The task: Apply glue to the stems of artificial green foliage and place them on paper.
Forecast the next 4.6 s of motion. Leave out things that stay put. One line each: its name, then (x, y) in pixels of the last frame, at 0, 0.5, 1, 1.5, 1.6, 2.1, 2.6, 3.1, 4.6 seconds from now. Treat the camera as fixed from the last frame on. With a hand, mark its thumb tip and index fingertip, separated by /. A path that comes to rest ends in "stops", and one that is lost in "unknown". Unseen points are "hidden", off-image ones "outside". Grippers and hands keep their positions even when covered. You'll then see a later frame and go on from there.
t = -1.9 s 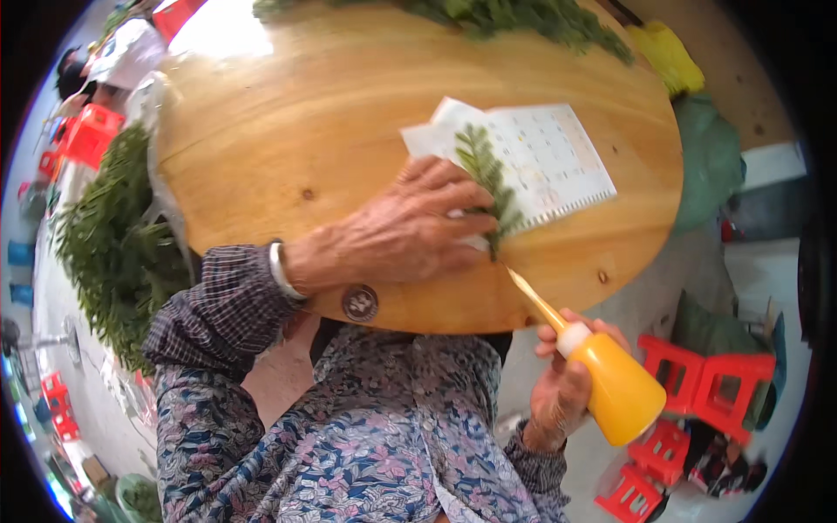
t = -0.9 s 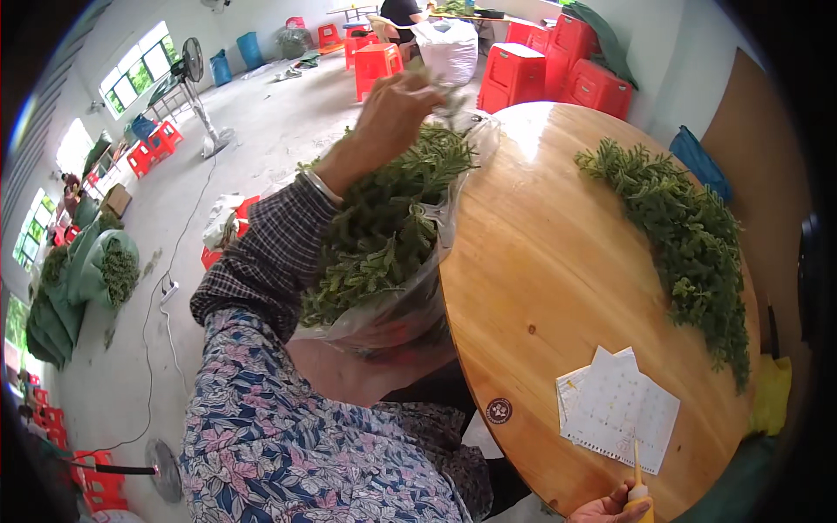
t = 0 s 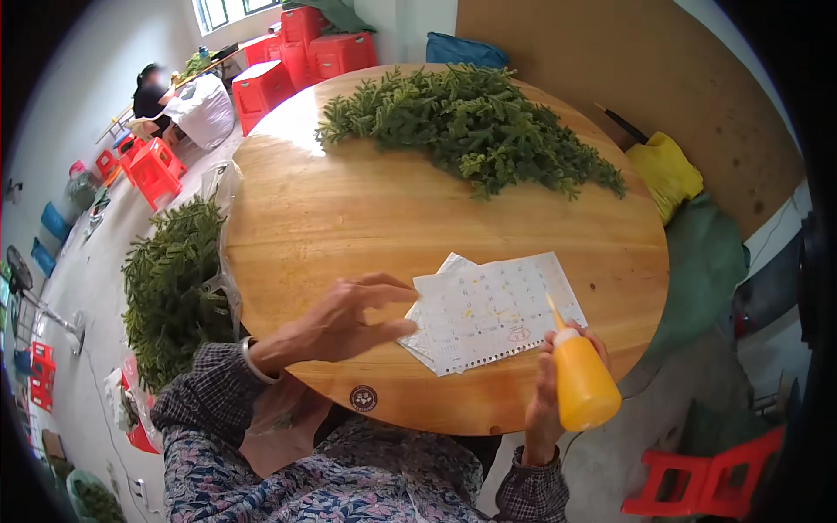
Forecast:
yellow glue squeeze bottle: (582, 377) (610, 304) (613, 307) (612, 312) (612, 314) (622, 327) (600, 318) (603, 318) (620, 321)
artificial fir sprig: hidden hidden hidden (322, 146) (322, 146) (322, 146) (322, 146) (335, 143) (347, 193)
pile of artificial fir sprigs: (471, 127) (471, 127) (483, 132) (479, 135) (476, 134) (481, 147) (490, 164) (481, 179) (481, 179)
left hand: (409, 330)/(412, 302) (352, 121)/(328, 105) (420, 147)/(412, 125) (421, 161)/(417, 135) (400, 135)/(392, 104) (428, 139)/(423, 124) (444, 192)/(440, 166) (345, 147)/(341, 140) (445, 240)/(433, 233)
right hand: (550, 359)/(589, 336) (575, 284)/(604, 270) (581, 292)/(607, 276) (581, 296)/(603, 278) (583, 297)/(606, 279) (597, 307)/(623, 293) (572, 300)/(598, 280) (574, 302)/(599, 282) (586, 295)/(611, 281)

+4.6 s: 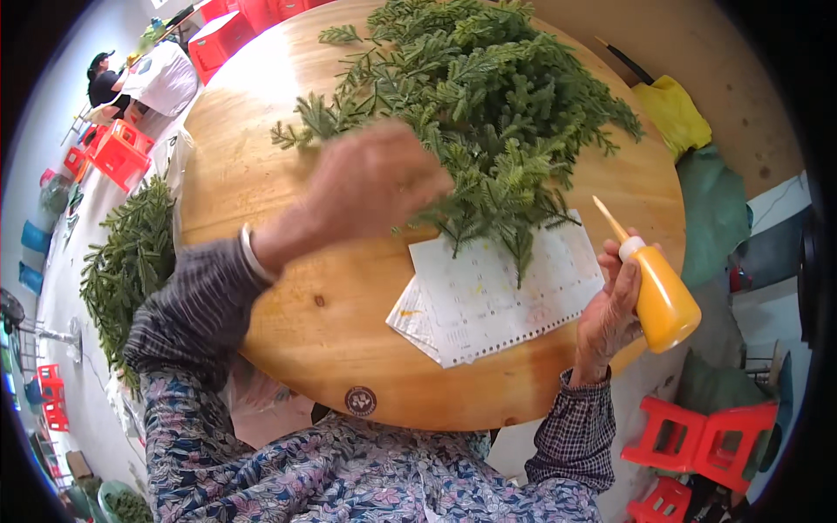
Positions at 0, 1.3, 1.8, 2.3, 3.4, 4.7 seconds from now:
yellow glue squeeze bottle: (659, 293) (670, 297) (663, 295) (662, 294) (668, 298) (555, 343)
left hand: (438, 178)/(420, 169) (448, 336)/(437, 352) (443, 224)/(470, 225) (345, 146)/(349, 142) (452, 342)/(440, 328) (371, 180)/(368, 176)
right hand: (622, 257)/(648, 240) (638, 256)/(657, 239) (632, 257)/(639, 239) (631, 256)/(636, 237) (639, 260)/(641, 240) (563, 335)/(518, 285)

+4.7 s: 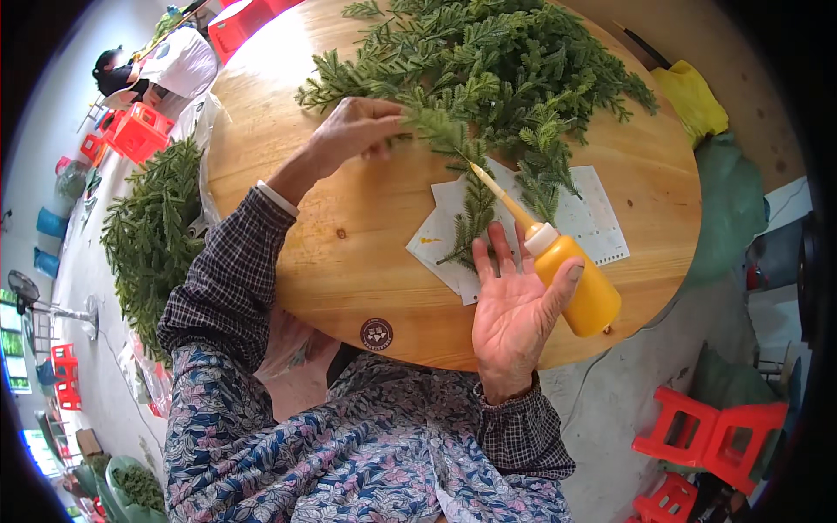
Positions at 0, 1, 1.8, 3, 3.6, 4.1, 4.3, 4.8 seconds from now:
yellow glue squeeze bottle: (575, 281) (578, 283) (614, 299) (592, 302) (590, 306) (590, 310) (579, 311) (584, 306)
artificial fir sprig: (472, 220) (466, 217) (489, 217) (488, 243) stops
artificial fir sprig: (442, 132) (427, 108) (447, 107) stops
left hand: (403, 133)/(400, 131) (386, 85)/(374, 65) (488, 272)/(489, 247) (463, 292)/(479, 225) (456, 295)/(477, 225) (460, 294)/(480, 224) (457, 290)/(476, 224) (460, 287)/(478, 221)
right hand: (583, 268)/(539, 227) (584, 267)/(539, 231) (622, 287)/(586, 236) (596, 287)/(568, 250) (554, 280)/(574, 249) (541, 280)/(572, 249) (532, 281)/(565, 250) (531, 277)/(565, 248)

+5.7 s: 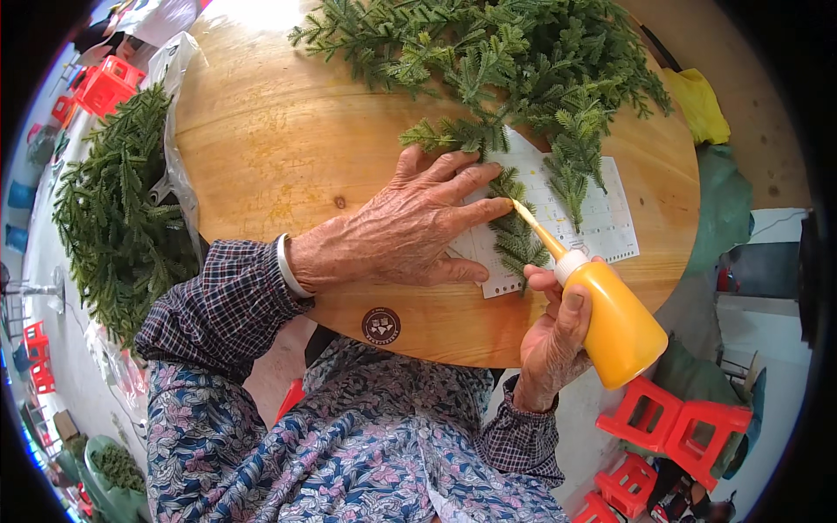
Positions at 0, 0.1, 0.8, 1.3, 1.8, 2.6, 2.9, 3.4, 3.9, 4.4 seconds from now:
yellow glue squeeze bottle: (613, 320) (614, 319) (615, 335) (613, 349) (617, 359) (615, 374) (614, 375) (613, 380) (613, 389) (612, 401)
artificial fir sprig: (515, 229) (514, 229) (515, 229) (516, 229) (517, 229) (518, 231) (527, 239) (522, 235) (525, 241) (526, 243)
right hand: (574, 282)/(594, 253) (575, 282)/(594, 253) (576, 301)/(596, 270) (579, 316)/(598, 287) (587, 330)/(603, 298) (590, 348)/(604, 315) (587, 349)/(602, 314) (588, 354)/(601, 321) (588, 364)/(603, 331) (586, 377)/(602, 340)

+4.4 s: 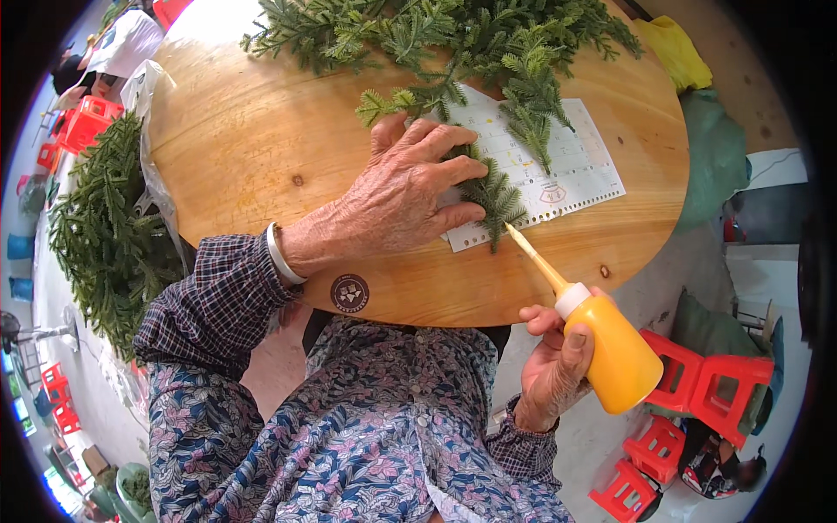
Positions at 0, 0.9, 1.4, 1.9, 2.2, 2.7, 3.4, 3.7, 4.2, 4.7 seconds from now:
yellow glue squeeze bottle: (611, 349) (607, 361) (605, 378) (598, 384) (601, 400) (588, 390) (579, 406) (600, 402) (628, 281) (625, 306)
artificial fir sprig: (492, 191) (492, 190) (492, 190) (491, 188) (491, 187) (492, 187) (480, 183) (475, 181) (448, 175) hidden
right hand: (577, 325)/(592, 284) (573, 339)/(591, 297) (565, 351)/(592, 308) (564, 361)/(590, 318) (576, 376)/(600, 324) (559, 360)/(585, 314) (551, 379)/(576, 331) (585, 387)/(596, 330) (634, 278)/(593, 273) (621, 284)/(618, 243)

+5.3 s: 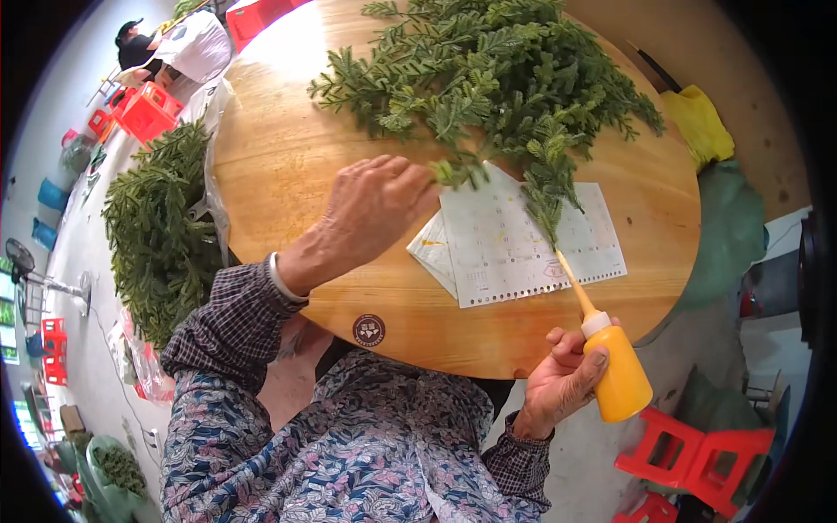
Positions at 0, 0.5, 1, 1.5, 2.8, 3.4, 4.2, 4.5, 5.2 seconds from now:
yellow glue squeeze bottle: (616, 369) (627, 394) (602, 343) (617, 320) hidden (634, 333) (637, 354) (637, 362) (632, 378)
artificial fir sprig: (458, 171) (501, 252) (506, 254) (503, 251) (506, 254) stops
left hand: (433, 194)/(423, 182) (469, 231)/(463, 235) (474, 251)/(481, 235) (468, 292)/(479, 243) (467, 294)/(480, 245) stops
right hand: (608, 350)/(611, 315) (632, 383)/(634, 338) (594, 328)/(587, 288) (590, 301)/(592, 270) unknown

